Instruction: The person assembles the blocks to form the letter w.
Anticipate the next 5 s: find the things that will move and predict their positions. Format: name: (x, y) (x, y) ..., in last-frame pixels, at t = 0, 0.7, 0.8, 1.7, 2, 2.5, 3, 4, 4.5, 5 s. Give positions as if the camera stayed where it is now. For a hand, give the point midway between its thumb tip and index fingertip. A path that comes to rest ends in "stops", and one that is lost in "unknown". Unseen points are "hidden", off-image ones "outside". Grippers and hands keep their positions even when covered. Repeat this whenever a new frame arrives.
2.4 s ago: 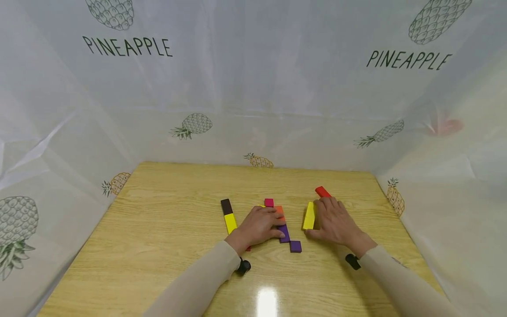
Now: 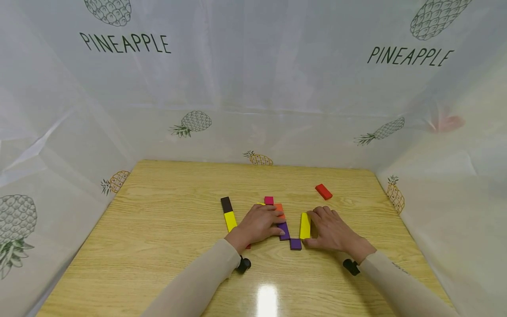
red rectangular block: (324, 192) (324, 192) (324, 192) (324, 192) (323, 192) (325, 196) (323, 206) (321, 207) (323, 208) (318, 204)
right hand: (309, 230) (309, 226) (311, 223) (329, 203) (329, 204) (331, 209) (331, 221) (327, 209) (331, 212) (326, 208)

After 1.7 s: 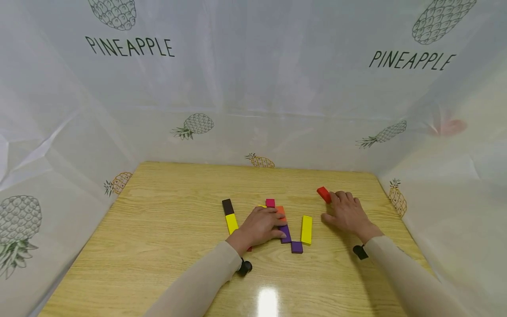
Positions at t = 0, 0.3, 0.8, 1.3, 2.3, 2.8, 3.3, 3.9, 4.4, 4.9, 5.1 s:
red rectangular block: (325, 195) (325, 195) (327, 199) (325, 208) (322, 210) (324, 211) (320, 206) (312, 204) stops
right hand: (331, 206) (331, 207) (333, 212) (333, 224) (329, 212) (332, 215) (327, 210) (317, 208) stops

